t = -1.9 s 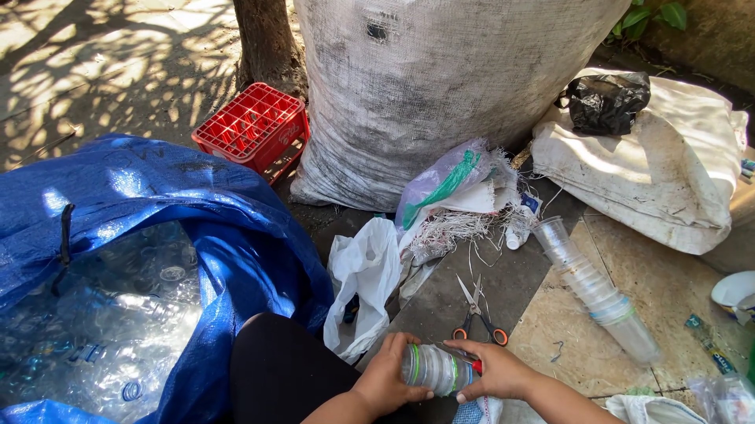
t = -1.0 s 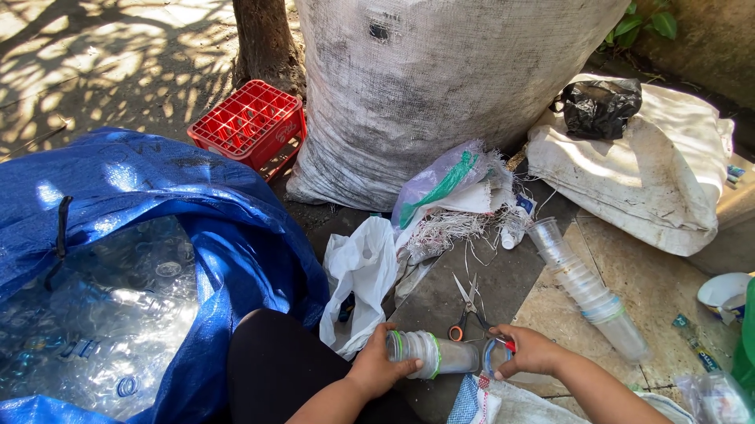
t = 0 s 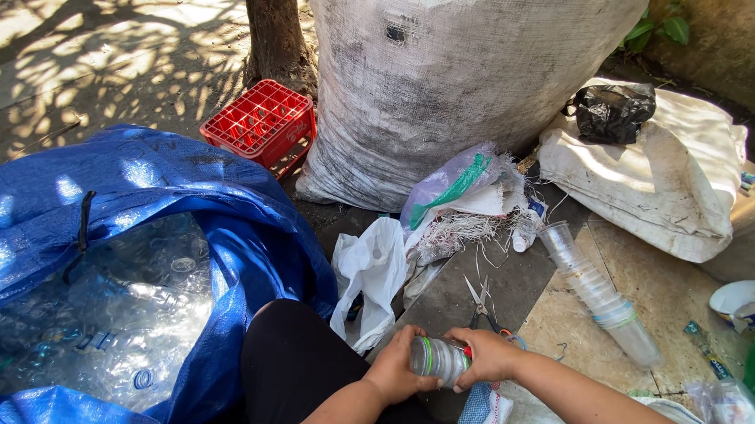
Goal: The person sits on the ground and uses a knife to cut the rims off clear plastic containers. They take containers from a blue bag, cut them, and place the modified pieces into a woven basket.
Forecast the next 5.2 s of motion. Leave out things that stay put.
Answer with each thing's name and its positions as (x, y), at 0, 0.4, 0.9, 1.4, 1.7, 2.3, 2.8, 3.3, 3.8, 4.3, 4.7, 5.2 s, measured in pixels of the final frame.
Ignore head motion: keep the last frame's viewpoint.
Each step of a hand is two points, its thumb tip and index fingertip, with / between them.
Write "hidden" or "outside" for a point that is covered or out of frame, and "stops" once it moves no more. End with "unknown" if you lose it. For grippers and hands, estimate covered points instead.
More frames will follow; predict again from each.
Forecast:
red-handled knife: (466, 351) (489, 344) (495, 350) (345, 339) (264, 348) (253, 356) (248, 354) (207, 304) (223, 322) (209, 377) (205, 402) (207, 418)
stack of clear cups with green rims: (436, 359) (422, 332) (419, 321) (264, 342) (162, 384) (149, 377) (119, 386) (133, 377) (147, 376) (139, 368) (129, 359) (129, 359)
short clear plastic cup: (461, 363) (474, 354) (474, 357) hidden hidden hidden hidden hidden hidden hidden hidden hidden
translucent whitish plastic cup: hidden hidden hidden hidden hidden (201, 325) (178, 328) (191, 315) (173, 311) (142, 381) (152, 392) (127, 411)
left hand: (434, 386)/(421, 337) (414, 340)/(387, 314) (404, 337)/(387, 309) (238, 356)/(247, 334) (150, 395)/(168, 378) (181, 375)/(145, 383) (158, 362)/(115, 389) (170, 365)/(126, 390) (188, 359)/(142, 370) (91, 409)/(144, 368) (107, 414)/(134, 374) (108, 413)/(130, 377)
right hand: (462, 391)/(448, 344) (484, 382)/(477, 337) (457, 305)/(452, 302) (310, 302)/(312, 306) (205, 330)/(219, 322) (214, 336)/(219, 338) (212, 331)/(212, 326) (206, 313)/(208, 308) (193, 341)/(193, 328) (180, 403)/(167, 375) (170, 382)/(164, 358) (173, 405)/(170, 371)

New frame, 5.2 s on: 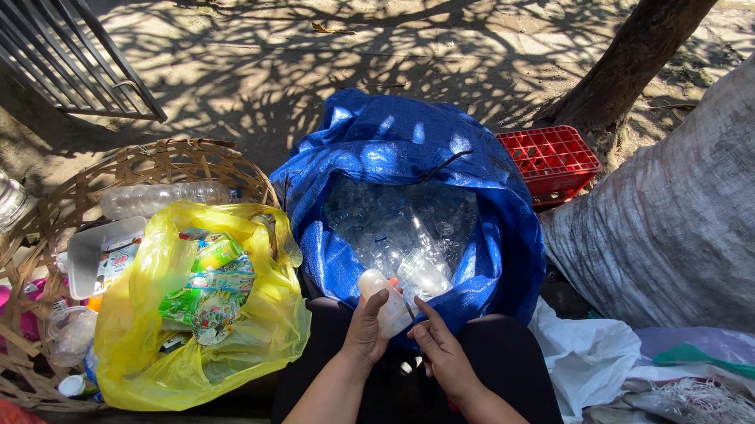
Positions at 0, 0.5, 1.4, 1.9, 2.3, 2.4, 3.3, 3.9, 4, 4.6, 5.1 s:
red-handled knife: (427, 353) (430, 351) (430, 351) (437, 351) (424, 351) (425, 350) (424, 349) (425, 347) (424, 347) (432, 347) (455, 344)
translucent whitish plastic cup: (385, 302) (387, 302) (390, 309) (394, 312) (388, 313) (388, 312) (392, 305) (391, 304) (392, 305) (387, 304) (379, 339)
left hand: (384, 295)/(388, 279) (381, 295)/(387, 283) (381, 297)/(388, 293) (378, 293)/(392, 296) (370, 289)/(390, 296) (371, 287)/(391, 297) (371, 285)/(391, 297) (373, 289)/(393, 300) (374, 290)/(394, 301) (371, 289)/(392, 298) (352, 329)/(375, 323)
right hand: (419, 326)/(418, 299) (426, 324)/(421, 301) (425, 323)/(422, 299) (432, 320)/(427, 296) (414, 331)/(412, 302) (418, 328)/(414, 301) (418, 329)/(416, 300) (417, 328)/(416, 300) (418, 328)/(416, 300) (430, 319)/(428, 295) (434, 327)/(435, 312)

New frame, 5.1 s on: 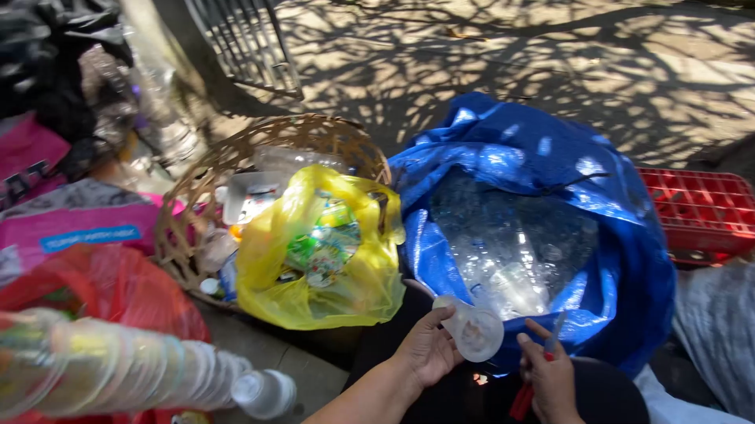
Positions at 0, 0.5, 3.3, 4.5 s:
red-handled knife: (543, 360) (550, 378) (567, 286) (556, 340)
stack of clear cups with green rims: hidden hidden (544, 263) (517, 315)
translucent whitish plastic cup: (470, 329) (224, 375) hidden hidden
left hand: (447, 311)/(465, 316) (249, 386)/(185, 355) (380, 363)/(368, 343) (513, 353)/(500, 306)
right hand: (523, 338)/(525, 324) (535, 348)/(531, 345) (543, 285)/(550, 279) (531, 328)/(533, 328)

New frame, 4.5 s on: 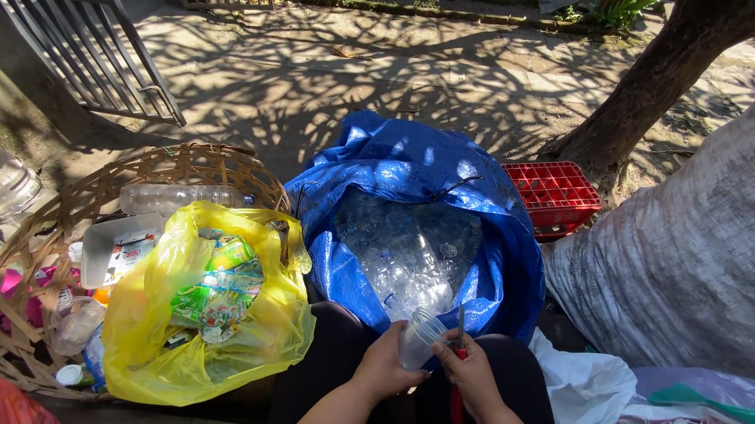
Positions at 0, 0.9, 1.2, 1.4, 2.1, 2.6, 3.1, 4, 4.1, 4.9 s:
red-handled knife: (460, 353) (491, 328) (454, 328) (450, 344) (438, 389) (433, 391) (434, 390) (438, 383) stops
stack of clear cups with green rims: (420, 338) (455, 300) (436, 300) stops
left hand: (421, 377)/(406, 327) (422, 351)/(398, 307) (414, 346)/(392, 307) (403, 340)/(383, 301) (409, 350)/(402, 313) (408, 336)/(413, 312) (405, 331)/(423, 311) (410, 335)/(422, 308) (409, 337)/(420, 307) (403, 349)/(417, 315)
right hand: (436, 346)/(438, 344) (476, 311)/(474, 312) (436, 316)/(443, 306) (448, 315)/(437, 304) (423, 364)/(416, 339) (417, 371)/(411, 341) (419, 370)/(412, 337) (424, 367)/(419, 335) stops

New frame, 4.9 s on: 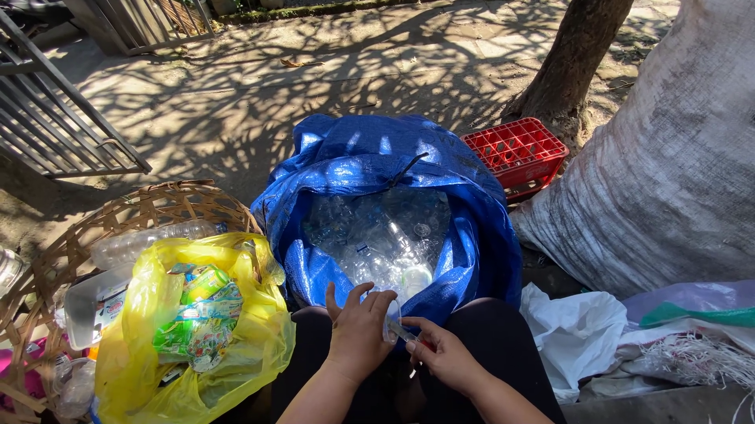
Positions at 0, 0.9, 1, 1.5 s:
left hand: (388, 333)/(393, 298) (393, 346)/(395, 303) stops

